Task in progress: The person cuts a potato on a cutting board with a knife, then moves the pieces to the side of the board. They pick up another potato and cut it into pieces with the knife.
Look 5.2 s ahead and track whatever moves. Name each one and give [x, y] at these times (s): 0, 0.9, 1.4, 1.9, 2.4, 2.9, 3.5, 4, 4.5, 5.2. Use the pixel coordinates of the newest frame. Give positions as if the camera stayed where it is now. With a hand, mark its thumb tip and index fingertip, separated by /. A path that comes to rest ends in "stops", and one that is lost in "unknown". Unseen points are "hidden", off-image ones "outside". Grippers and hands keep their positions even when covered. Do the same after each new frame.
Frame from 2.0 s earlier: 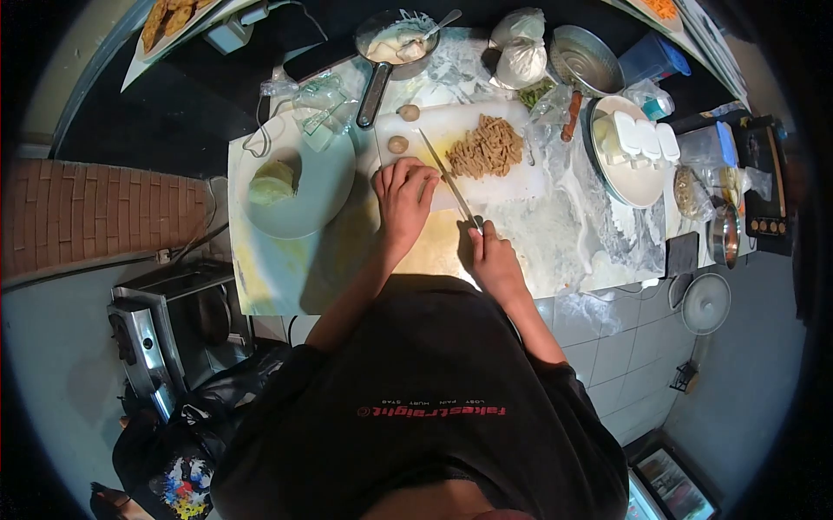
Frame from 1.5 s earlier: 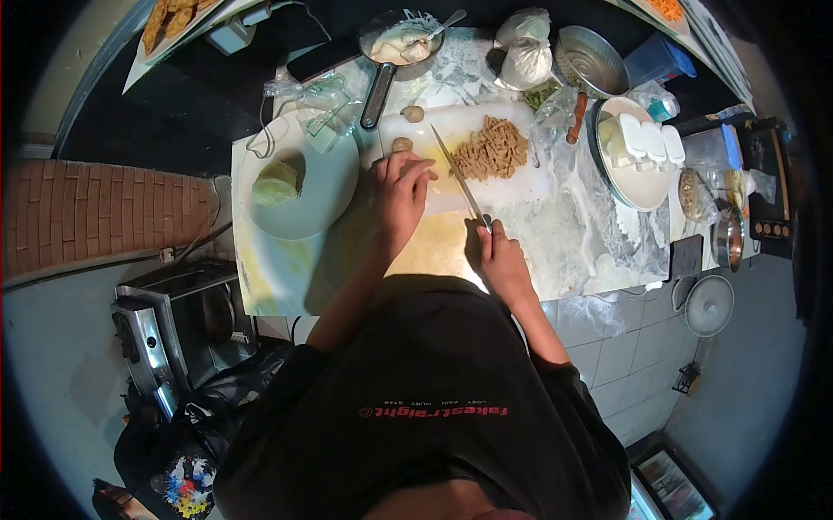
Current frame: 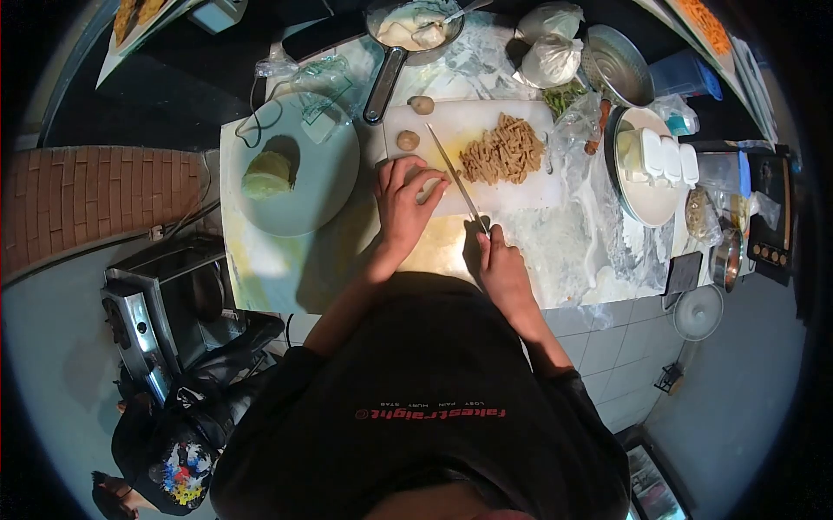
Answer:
long kitchen knife: [459, 183] [447, 180] [457, 182] [453, 185] [449, 188] [464, 180] [462, 185] [449, 193] [459, 206] [462, 203]
small brown potato chunk: hidden hidden hidden hidden hidden hidden hidden [418, 187] [435, 191] [442, 186]
left hand: [444, 187]/[440, 179] [441, 187]/[438, 180] [443, 186]/[437, 180] [444, 188]/[437, 184] [442, 188]/[436, 187] [444, 187]/[442, 180] [440, 183]/[436, 179] [421, 194]/[409, 185] [430, 198]/[425, 189] [437, 197]/[433, 185]
right hand: [480, 236]/[491, 239] [467, 228]/[481, 225] [482, 233]/[493, 236] [476, 235]/[484, 238] [470, 235]/[483, 235] [484, 234]/[496, 234] [485, 238]/[494, 241] [474, 242]/[482, 239] [485, 250]/[490, 253] [480, 261]/[484, 261]

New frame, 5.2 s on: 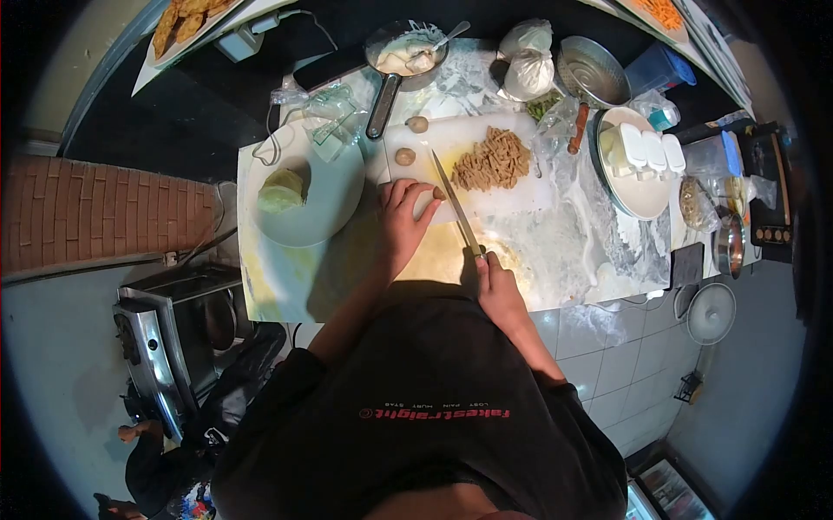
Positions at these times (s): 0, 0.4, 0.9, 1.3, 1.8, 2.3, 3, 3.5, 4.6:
long kitchen knife: [458, 208] [457, 207] [453, 204] [453, 204] [450, 203] stops
right hand: [478, 260]/[483, 263] [483, 259]/[490, 266] [480, 256]/[486, 261] [476, 254]/[482, 261] [470, 249]/[478, 254] stops

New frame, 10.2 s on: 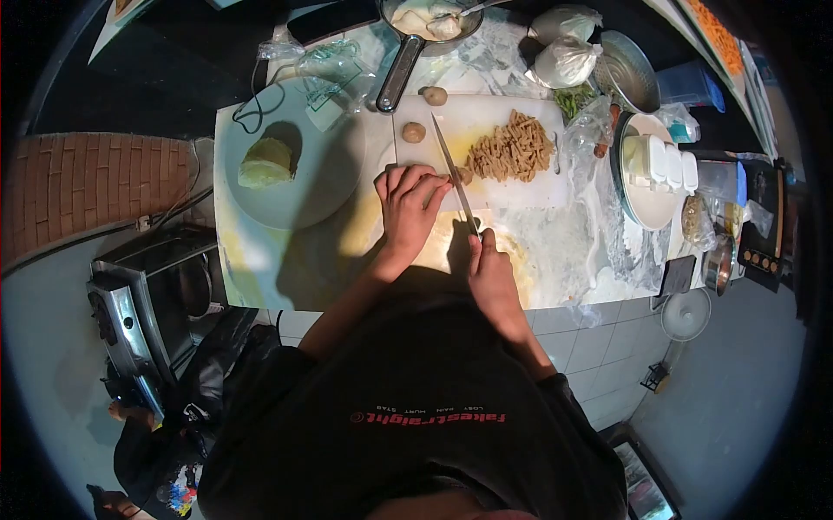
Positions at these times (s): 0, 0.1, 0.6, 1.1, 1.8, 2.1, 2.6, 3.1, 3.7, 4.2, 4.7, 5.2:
long kitchen knife: [457, 182] [456, 182] [457, 182] [454, 180] [445, 171] [459, 189] [498, 193] [469, 195] [465, 199] [507, 201] [463, 188] [483, 197]
small brown potato chunk: [448, 179] [448, 179] [448, 178] [447, 179] [445, 179] [445, 176] [460, 169] [428, 170] [429, 178] [427, 179] [427, 179] [446, 170]
left hand: [448, 188]/[443, 182] [448, 187]/[443, 182] [448, 188]/[444, 184] [447, 188]/[445, 183] [446, 189]/[442, 185] [443, 188]/[439, 181] [466, 186]/[462, 168] [440, 183]/[440, 168] [417, 189]/[422, 180] [418, 214]/[414, 204] [426, 192]/[418, 190] [450, 183]/[448, 170]
right hand: [471, 237]/[481, 244] [471, 238]/[480, 244] [470, 235]/[478, 242] [469, 233]/[475, 236] [462, 221]/[477, 222] [482, 243]/[489, 242] [512, 249]/[513, 254] [493, 248]/[495, 243] [493, 248]/[490, 238] [529, 235]/[526, 251] [500, 237]/[496, 235] [511, 249]/[509, 247]

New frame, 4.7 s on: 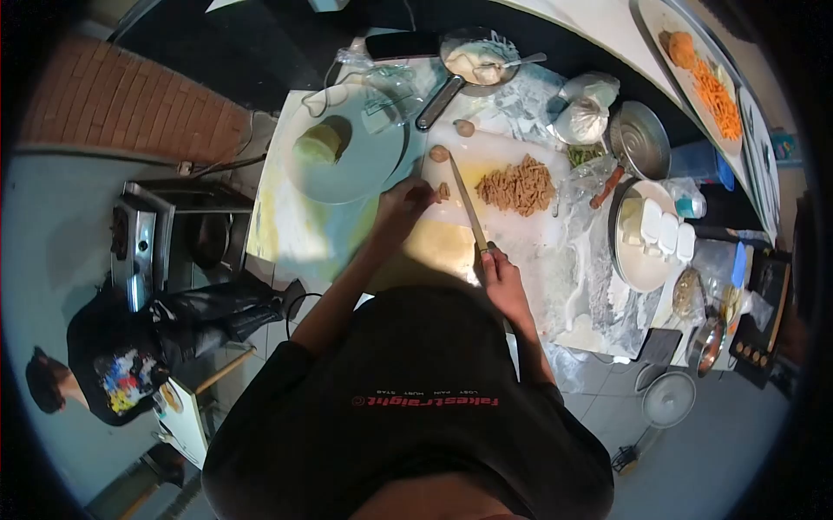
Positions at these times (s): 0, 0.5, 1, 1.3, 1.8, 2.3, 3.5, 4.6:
long kitchen knife: [469, 207] [483, 218] [476, 220] [480, 219] [480, 224] [477, 223] hidden [472, 218]
small brown potato chunk: [442, 191] [459, 189] [455, 197] [446, 193] [459, 199] stops
left hand: [436, 199]/[431, 196] [458, 199]/[459, 187] [453, 206]/[449, 198] [446, 212]/[442, 206] [462, 219]/[461, 206] stops
right hand: [488, 253]/[487, 253] [496, 266]/[496, 267] [489, 269]/[489, 268] [492, 272]/[495, 270] [490, 275]/[495, 275] [487, 273]/[494, 278] unknown

